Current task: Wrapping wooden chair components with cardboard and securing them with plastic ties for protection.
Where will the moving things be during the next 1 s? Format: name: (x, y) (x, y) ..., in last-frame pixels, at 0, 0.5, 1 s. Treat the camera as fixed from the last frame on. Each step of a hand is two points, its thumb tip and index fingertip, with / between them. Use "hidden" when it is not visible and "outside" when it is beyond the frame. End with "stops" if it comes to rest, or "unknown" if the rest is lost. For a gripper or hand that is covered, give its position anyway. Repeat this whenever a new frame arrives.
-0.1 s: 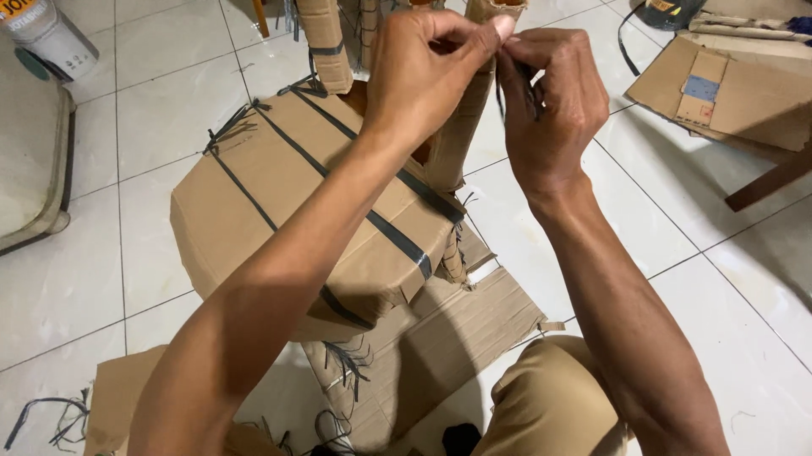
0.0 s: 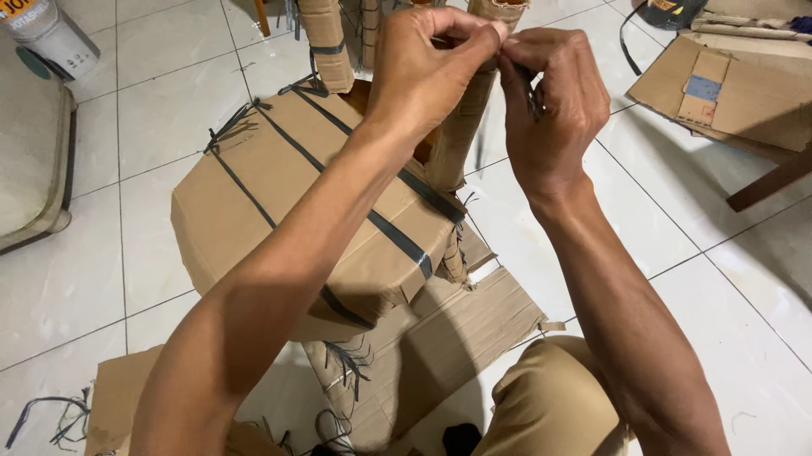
left hand: (499, 35)/(496, 39) (405, 134)/(390, 96) outside
right hand: (499, 46)/(508, 51) (569, 102)/(576, 93) (399, 288)/(400, 284)

